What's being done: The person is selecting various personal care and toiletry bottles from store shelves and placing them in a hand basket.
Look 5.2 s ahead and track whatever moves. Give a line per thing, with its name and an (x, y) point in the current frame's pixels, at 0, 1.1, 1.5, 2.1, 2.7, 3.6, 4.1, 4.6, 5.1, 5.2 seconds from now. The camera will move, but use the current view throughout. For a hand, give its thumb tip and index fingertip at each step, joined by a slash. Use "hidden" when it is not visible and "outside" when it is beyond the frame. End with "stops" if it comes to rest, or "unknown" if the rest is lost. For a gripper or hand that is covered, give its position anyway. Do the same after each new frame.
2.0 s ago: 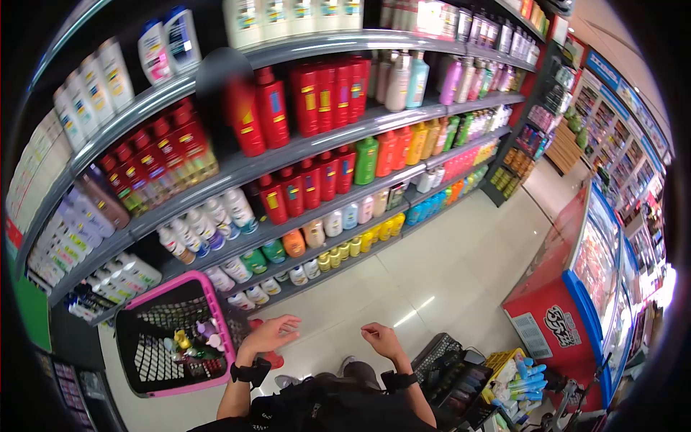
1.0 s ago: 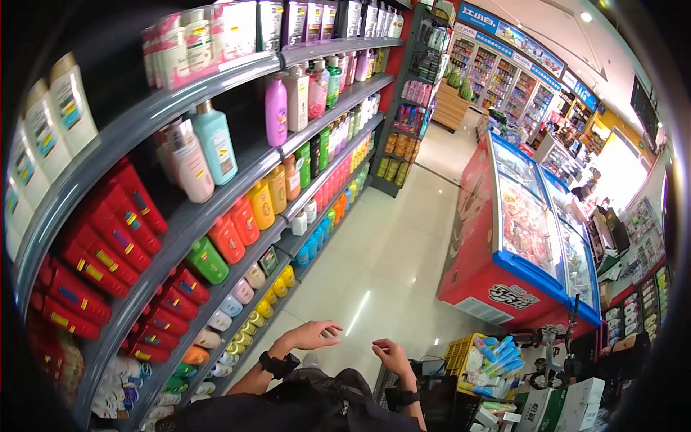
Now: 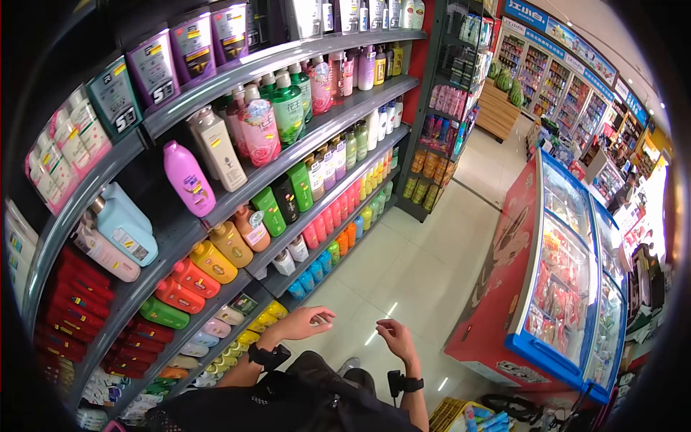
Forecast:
green pump bottle with white pump: (288, 112) (288, 112) (288, 112) (290, 112) (299, 110) (328, 111) (370, 131) (378, 176) (368, 229) (364, 248)
left hand: (329, 328)/(332, 317) (336, 160)/(332, 155) (333, 136)/(324, 127) (323, 104)/(312, 90) (323, 100)/(304, 79) (348, 103)/(333, 81) (384, 120)/(363, 99) (399, 158)/(367, 148) (400, 220)/(360, 211) (396, 243)/(353, 235)
right hand: (378, 327)/(377, 323) (361, 153)/(358, 153) (340, 97)/(335, 91) (298, 76)/(298, 64) (309, 78)/(309, 69) (346, 78)/(345, 77) (389, 87)/(383, 89) (384, 128)/(382, 128) (371, 188)/(369, 192) (363, 214)/(361, 218)

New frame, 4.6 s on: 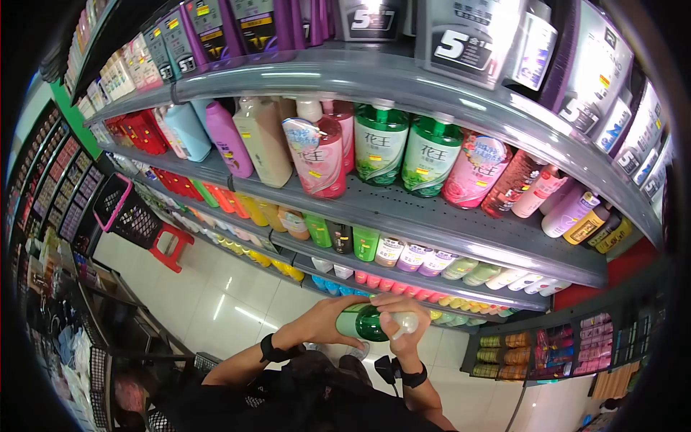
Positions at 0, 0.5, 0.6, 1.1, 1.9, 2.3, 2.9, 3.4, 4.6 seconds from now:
green pump bottle with white pump: (367, 322) (294, 328) (274, 329) (198, 314) (128, 272) (114, 252) (98, 233) (89, 218) (94, 203)
left hand: (362, 349)/(367, 296) (257, 362)/(258, 315) (229, 359)/(230, 314) (155, 330)/(157, 306) (103, 262)/(104, 258) (89, 245)/(92, 241) (78, 224)/(81, 221) (74, 207)/(76, 206) (77, 196)/(81, 188)
right hand: (380, 313)/(382, 309) (249, 322)/(255, 320) (217, 318)/(223, 317) (135, 297)/(139, 298) (93, 246)/(95, 247) (84, 231)/(86, 232) (75, 214)/(76, 214) (71, 199)/(72, 199) (80, 203)/(86, 201)

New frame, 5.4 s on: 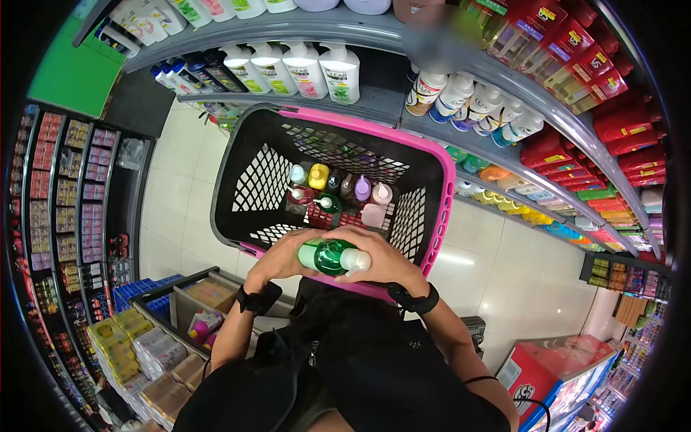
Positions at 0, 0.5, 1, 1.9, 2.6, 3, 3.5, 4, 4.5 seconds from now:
green pump bottle with white pump: (329, 256) (338, 229) (338, 223) (343, 218) (345, 210) (341, 205) (346, 212) stops
left hand: (318, 275)/(329, 237) (312, 230)/(327, 209) (309, 204)/(317, 187) (321, 193)/(319, 193) (316, 199)/(315, 196) (299, 203)/(302, 191) (242, 238)/(240, 232) (239, 257)/(242, 239) (245, 262)/(247, 246)
right hand: (339, 281)/(327, 237) (324, 237)/(328, 206) (333, 227)/(332, 203) (333, 214)/(342, 194) (333, 210)/(350, 194) (328, 200)/(334, 191) (332, 260)/(337, 254) (350, 265)/(350, 281) (361, 260)/(363, 277)

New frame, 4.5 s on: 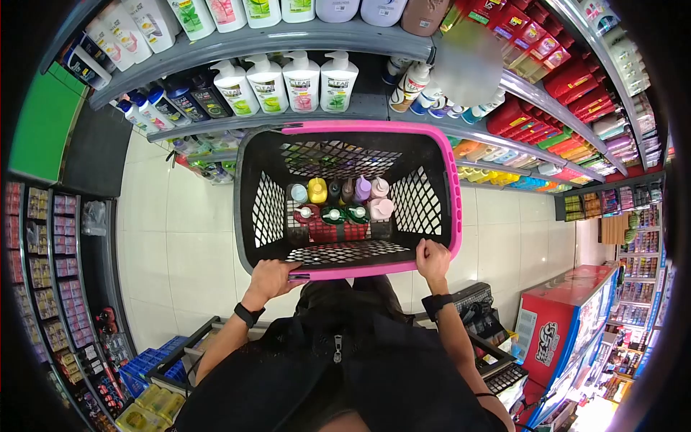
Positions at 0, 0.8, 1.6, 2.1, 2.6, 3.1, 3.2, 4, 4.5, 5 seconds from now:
black shopping basket with pink rim: (348, 201) (348, 194) (349, 185) (351, 183) (349, 179) (339, 152) stops
left hand: (304, 280)/(298, 264) (318, 290)/(308, 273) (307, 297)/(295, 279) (304, 296)/(292, 279) (365, 302)/(356, 271) (515, 290)/(515, 274) (521, 292)/(522, 277) (566, 246)/(564, 241) (573, 226)/(569, 222) (600, 223)/(597, 219)
right hand: (421, 238)/(427, 253) (417, 276)/(423, 270) (402, 293)/(411, 279) (403, 297)/(416, 284) (456, 308)/(455, 304) (505, 311)/(502, 308) (514, 312)/(511, 309) (572, 266)/(569, 266) (577, 246)/(574, 246) (600, 238)/(598, 238)

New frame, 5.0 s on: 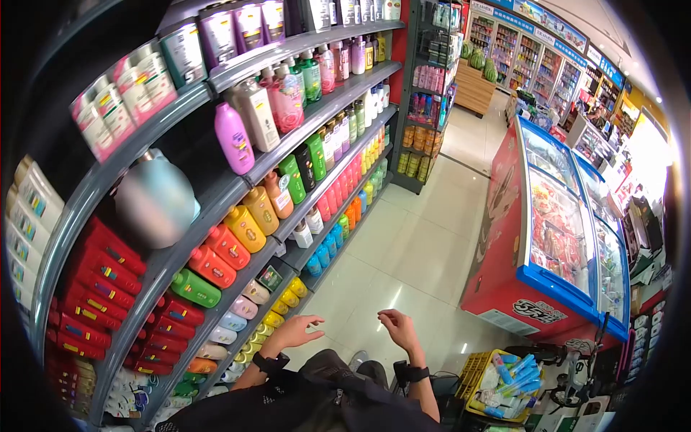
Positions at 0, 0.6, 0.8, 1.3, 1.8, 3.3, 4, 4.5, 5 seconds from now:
left hand: (325, 334)/(324, 321) (380, 217)/(379, 211) (388, 187)/(387, 183) (403, 150)/(400, 149) (418, 117)/(414, 116) (390, 54)/(385, 51) (375, 44)/(363, 40) (377, 49)/(361, 46) (377, 56)/(365, 49)
right hand: (381, 317)/(381, 315) (422, 209)/(418, 211) (424, 184)/(422, 186) (432, 145)/(430, 148) (439, 113)/(436, 116) (391, 47)/(387, 44) (377, 45)/(375, 36) stops

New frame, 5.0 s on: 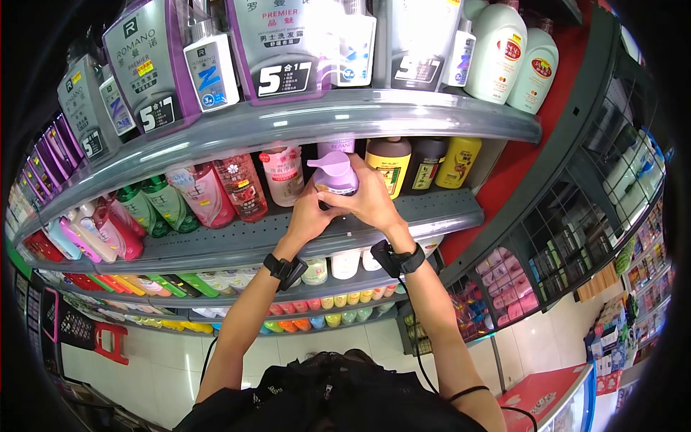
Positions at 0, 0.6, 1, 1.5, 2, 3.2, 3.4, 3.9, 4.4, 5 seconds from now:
lavender pump bottle: (336, 180) (341, 190) (337, 202) (341, 172) (339, 171) (345, 176) stops
left hand: (345, 213)/(331, 178) (344, 214)/(330, 183) (341, 216)/(337, 196) (341, 204)/(328, 181) (345, 202)/(328, 183) (317, 240)/(311, 228) (291, 264)/(283, 250) (187, 348)/(186, 337) (129, 348)/(127, 338) (99, 270)/(84, 249)
right hand: (321, 195)/(337, 159) (326, 206)/(344, 168) (323, 221)/(338, 177) (342, 178)/(363, 145) (364, 221)/(365, 217) (365, 245)/(367, 232) (349, 263)/(347, 255) (228, 326)/(227, 323) (133, 319)/(131, 311) (80, 252)/(85, 217)

